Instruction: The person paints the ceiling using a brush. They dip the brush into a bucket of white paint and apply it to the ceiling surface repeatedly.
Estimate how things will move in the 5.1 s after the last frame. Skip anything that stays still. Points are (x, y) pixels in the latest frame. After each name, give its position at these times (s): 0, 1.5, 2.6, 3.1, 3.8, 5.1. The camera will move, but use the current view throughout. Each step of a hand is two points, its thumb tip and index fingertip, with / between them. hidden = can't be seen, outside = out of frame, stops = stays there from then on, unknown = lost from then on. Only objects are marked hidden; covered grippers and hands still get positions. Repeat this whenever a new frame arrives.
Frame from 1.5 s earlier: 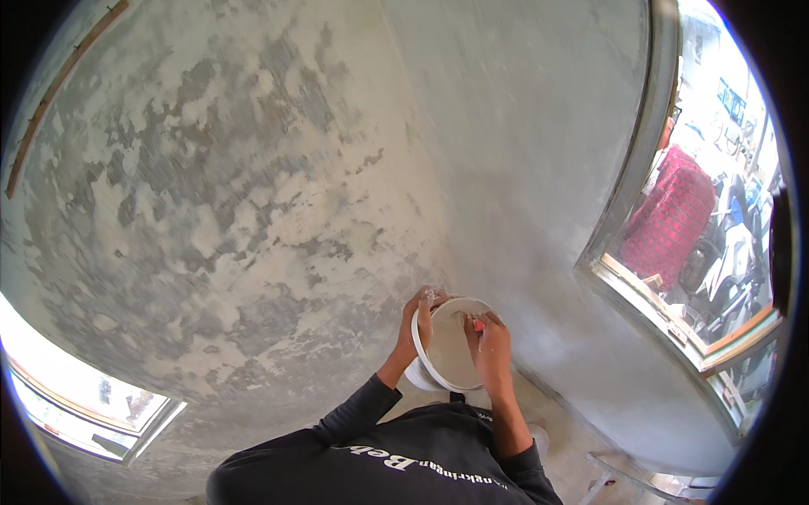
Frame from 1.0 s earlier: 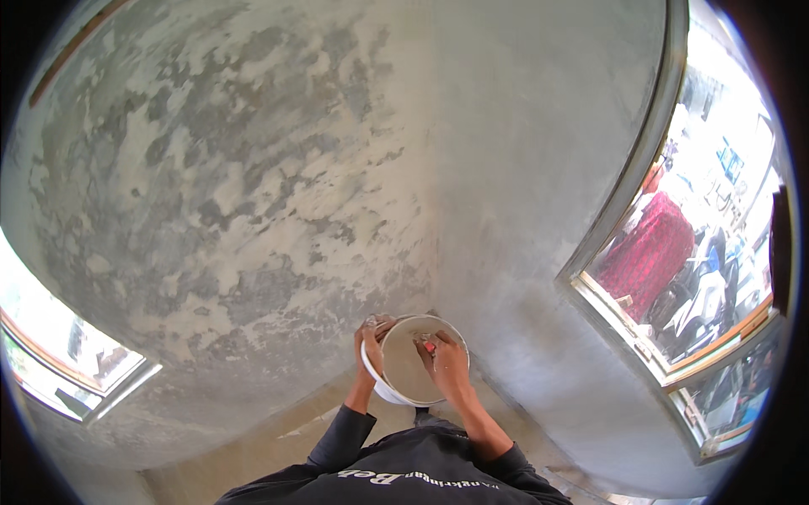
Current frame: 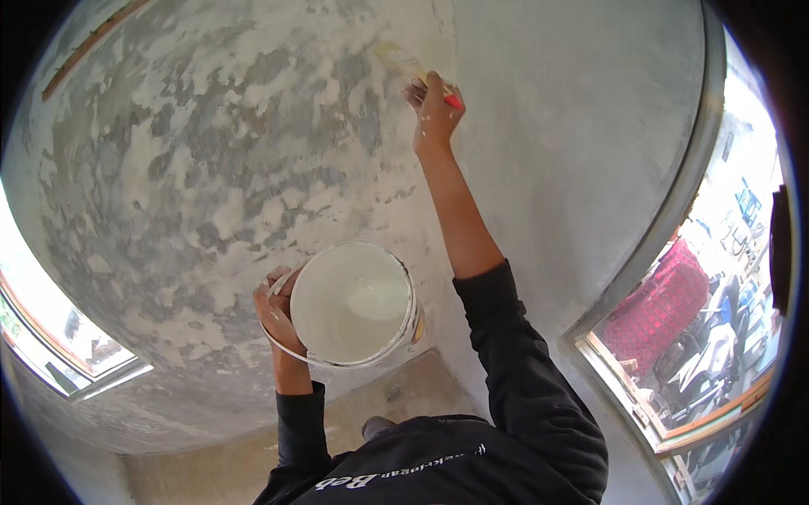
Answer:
white paint bucket: (354, 306) (366, 317) (363, 328) (370, 330) (361, 336) (362, 338)
paintbrush with red-tipped wooden handle: (417, 74) (402, 93) (413, 160) (409, 265) (395, 214) (401, 228)
left hand: (259, 282)/(287, 269) (293, 286)/(315, 283) (295, 295)/(314, 292) (303, 292)/(323, 289) (292, 302)/(314, 300) (296, 303)/(313, 300)
right hand: (433, 73)/(431, 80) (414, 97)/(406, 97) (430, 159)/(412, 164) (417, 266)/(411, 267) (407, 217)/(394, 214) (410, 232)/(397, 230)

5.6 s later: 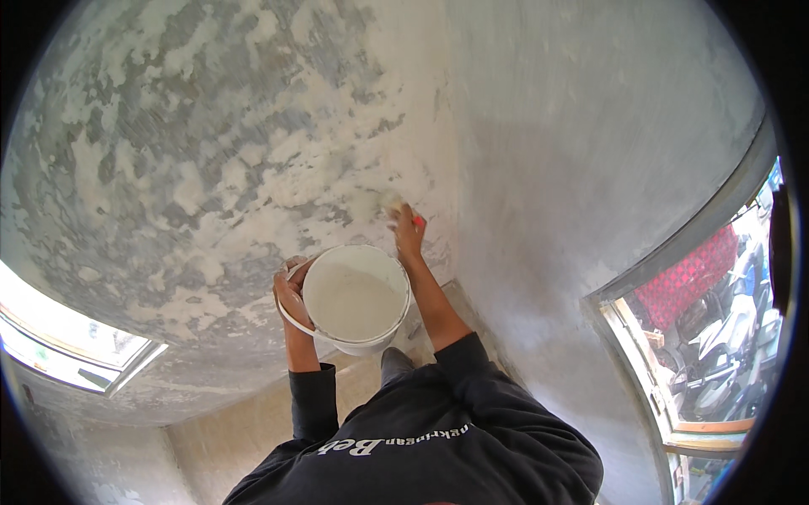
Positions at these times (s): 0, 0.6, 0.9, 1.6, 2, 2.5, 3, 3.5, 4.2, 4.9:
white paint bucket: (356, 297) (353, 295) (362, 285) (348, 292) (344, 290) (341, 297) (340, 293) (361, 279) (376, 284) (386, 293)
paintbrush with red-tipped wooden handle: (401, 211) (409, 139) (430, 215) (415, 158) (427, 208) (392, 188) (393, 211) (444, 206) (390, 284) (387, 300)
left hand: (280, 267)/(300, 259) (276, 268)/(295, 258) (287, 251)/(308, 245) (275, 261)/(296, 255) (270, 262)/(291, 255) (266, 272)/(287, 265) (264, 272)/(284, 265) (280, 270)/(303, 255) (304, 278)/(319, 260) (333, 269)/(356, 255)
right hand: (405, 204)/(394, 207) (420, 143)/(407, 141) (437, 213)/(427, 216) (427, 161)/(413, 158) (432, 210)/(421, 216) (398, 182)/(383, 188) (398, 214)/(387, 221) (459, 201)/(449, 208) (386, 301)/(391, 297) (384, 314)/(384, 308)

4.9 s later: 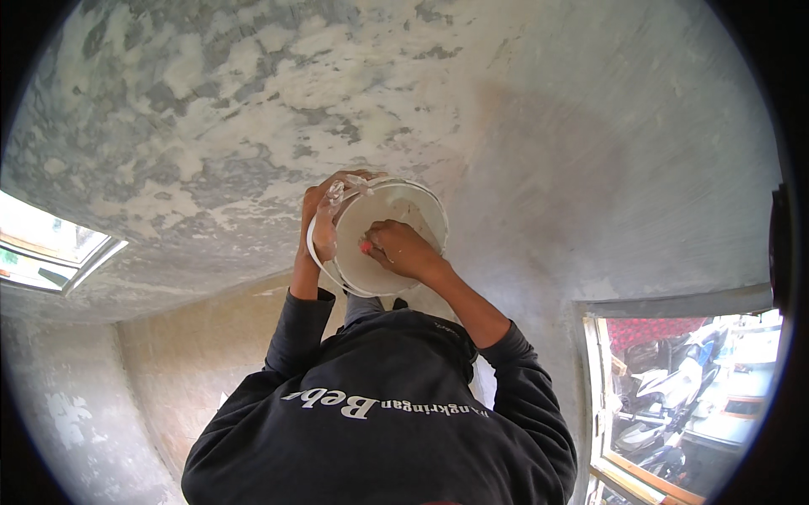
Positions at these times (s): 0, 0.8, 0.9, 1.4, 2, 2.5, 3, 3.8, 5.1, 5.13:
white paint bucket: (386, 235) (383, 231) (383, 231) (385, 233) (363, 232) (361, 234) (371, 226) (370, 226) (380, 231) (380, 231)
paintbrush with red-tipped wooden handle: (375, 236) (370, 221) (370, 225) (374, 221) (368, 222) (368, 214) (424, 195) (421, 203) (398, 250) (398, 250)
left hand: (334, 193)/(361, 181) (346, 193)/(360, 182) (343, 193)/(354, 183) (362, 185)/(373, 184) (352, 181)/(359, 173) (305, 172)/(329, 177) (297, 167)/(329, 168) (309, 168)/(337, 175) (294, 180)/(324, 177) (295, 179)/(325, 176)
right hand: (368, 251)/(369, 244) (377, 230)/(369, 222) (378, 234)/(370, 225) (370, 232)/(371, 224) (356, 230)/(369, 219) (354, 218)/(365, 208) (434, 184)/(435, 185) (414, 204)/(414, 197) (390, 260)/(392, 258) (391, 257)/(392, 254)

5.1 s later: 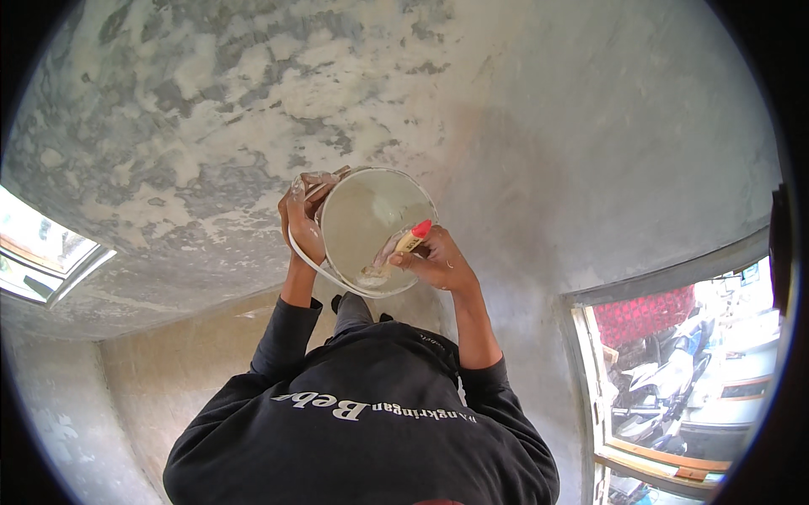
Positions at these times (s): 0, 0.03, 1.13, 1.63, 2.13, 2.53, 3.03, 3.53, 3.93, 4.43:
white paint bucket: (378, 232) (378, 233) (383, 154) (368, 169) (365, 181) (359, 176) (368, 178) (347, 180) (346, 182) (355, 187)
paintbrush with red-tipped wooden handle: (397, 249) (397, 249) outside (474, 65) (498, 24) outside (463, 100) (479, 48) outside (456, 113)
left hand: (297, 183)/(325, 181) (298, 182)/(325, 180) (270, 86)/(307, 80) (270, 112)/(299, 106) (276, 115)/(305, 111) (269, 112)/(300, 108) (287, 111)/(315, 109) (258, 110)/(290, 110) (255, 113)/(289, 111) (277, 111)/(306, 114)
right hand: (390, 258)/(391, 256) (391, 255)/(391, 253) outside (483, 67)/(487, 79) (507, 11)/(515, 25) outside (471, 99)/(474, 109) (493, 36)/(499, 44) outside (459, 114)/(461, 119)

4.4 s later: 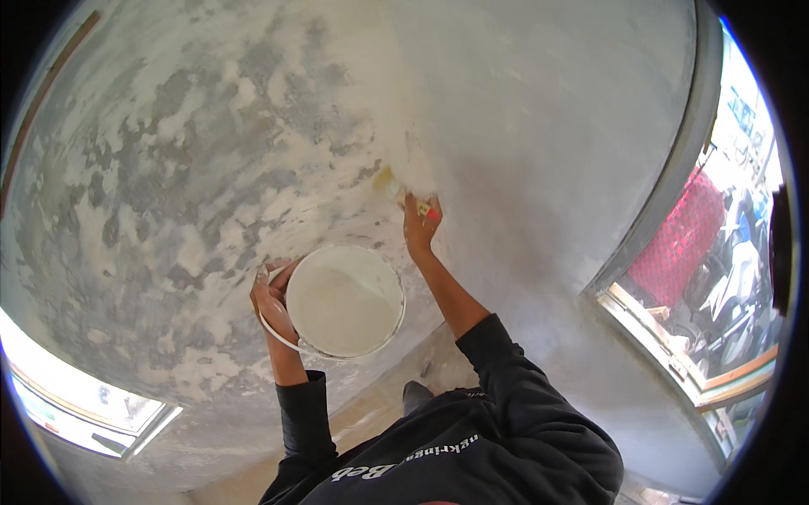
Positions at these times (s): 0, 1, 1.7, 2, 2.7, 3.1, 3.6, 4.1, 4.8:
white paint bucket: (345, 302) (346, 313) (363, 322) (367, 322) (363, 325) (368, 316) stops
paintbrush with red-tipped wooden handle: (406, 196) (396, 219) (402, 196) (400, 194) (408, 216) (390, 112) (418, 192) (413, 189) (444, 232)
left hand: (259, 270)/(283, 262) (278, 278)/(297, 275) (298, 288)/(318, 285) (302, 287)/(323, 285) (301, 291)/(321, 289) (305, 280)/(326, 278) (307, 284)/(329, 282) (305, 287)/(327, 284) (313, 284)/(334, 282)
right hand: (408, 195)/(414, 198) (400, 216)/(405, 225) (400, 191)/(406, 194) (405, 193)/(411, 200) (410, 208)/(412, 215) (395, 109)/(400, 114) (421, 191)/(426, 196) (415, 181)/(420, 186) (447, 226)/(451, 229)

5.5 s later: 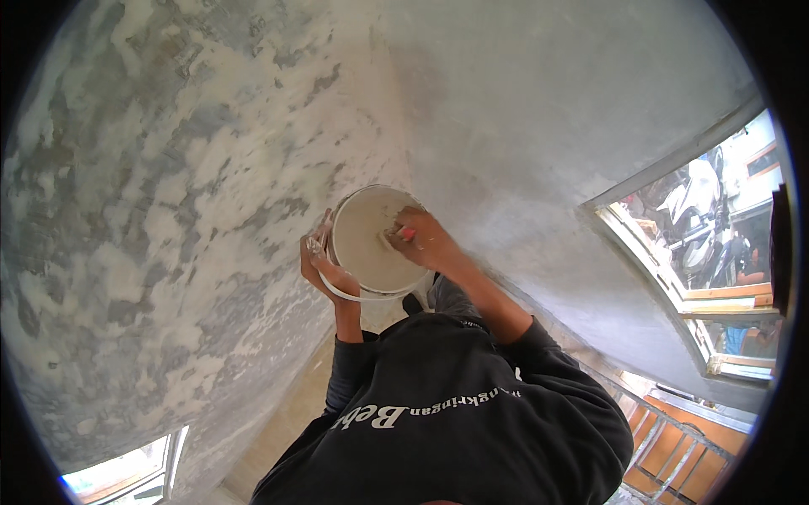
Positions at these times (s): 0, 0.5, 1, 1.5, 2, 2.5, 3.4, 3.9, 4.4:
white paint bucket: (378, 241) (373, 247) (375, 245) (382, 251) (376, 251) (380, 252) (379, 236) (370, 212) (361, 219)
paintbrush with red-tipped wooden handle: (398, 235) (389, 232) (391, 241) (388, 251) (390, 243) (384, 250) (400, 208) outside outside
left hand: (312, 242)/(330, 227) (325, 249)/(342, 236) (341, 242)/(354, 230) (333, 238)/(351, 231) (305, 249)/(328, 239) (310, 244)/(327, 234) (282, 227)/(309, 218) (249, 203)/(278, 194) (241, 211)/(273, 196)
right hand: (396, 233)/(401, 228) (384, 237)/(388, 232) (383, 242)/(388, 240) (381, 251)/(385, 250) (387, 236)/(384, 242) (397, 233)/(389, 239) (412, 201)/(410, 204) outside outside

